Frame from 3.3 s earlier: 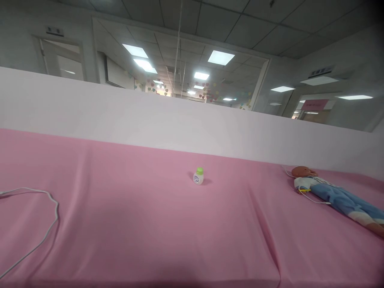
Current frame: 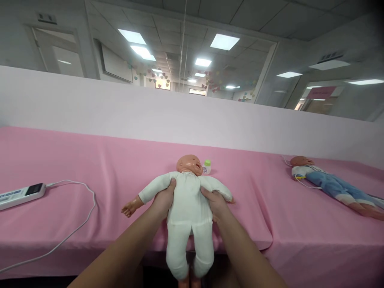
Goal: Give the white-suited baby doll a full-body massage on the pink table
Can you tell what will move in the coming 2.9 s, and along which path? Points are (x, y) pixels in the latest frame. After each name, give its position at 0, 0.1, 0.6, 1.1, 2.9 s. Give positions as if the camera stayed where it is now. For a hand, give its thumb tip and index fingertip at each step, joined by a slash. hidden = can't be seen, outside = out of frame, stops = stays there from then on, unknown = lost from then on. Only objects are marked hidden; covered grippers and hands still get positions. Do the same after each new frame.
baby doll in white suit: (189, 206) (189, 204) (191, 198) (192, 200) hidden

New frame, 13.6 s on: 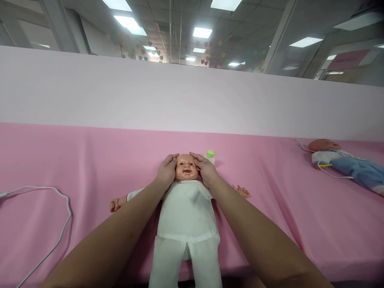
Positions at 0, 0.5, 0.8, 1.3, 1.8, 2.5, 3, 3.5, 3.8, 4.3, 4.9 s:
baby doll in white suit: (187, 214) (188, 217) (187, 217) (187, 218) (187, 217) (188, 218) (188, 218) (185, 206) stops
left hand: (179, 158)/(180, 156) (184, 162)/(180, 158) (179, 159)/(180, 157) (185, 163)/(180, 157) (179, 159)/(179, 158) (182, 158)/(180, 158) (185, 165)/(183, 157) (185, 167)/(178, 153) (185, 167)/(176, 153) (180, 162)/(175, 153) (184, 165)/(175, 153)
right hand: (193, 160)/(190, 153) (187, 163)/(189, 156) (191, 158)/(189, 155) (187, 165)/(188, 156) (191, 160)/(189, 155) (190, 157)/(188, 155) (190, 165)/(189, 153) (186, 168)/(192, 151) (183, 169)/(192, 150) (190, 163)/(192, 151) (182, 167)/(192, 152)

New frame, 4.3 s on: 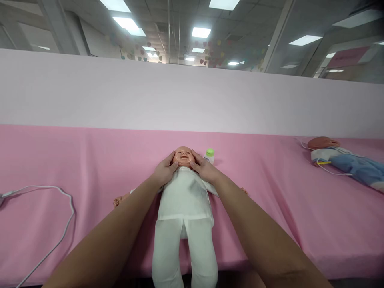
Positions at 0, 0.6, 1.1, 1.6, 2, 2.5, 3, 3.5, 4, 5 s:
right hand: (189, 161)/(191, 149) (182, 165)/(192, 151) (186, 164)/(190, 150) (191, 158)/(189, 152) (184, 164)/(191, 150) (193, 157)/(190, 152) (185, 165)/(189, 152) (192, 157)/(190, 152) (182, 167)/(190, 151) (181, 168)/(188, 151)

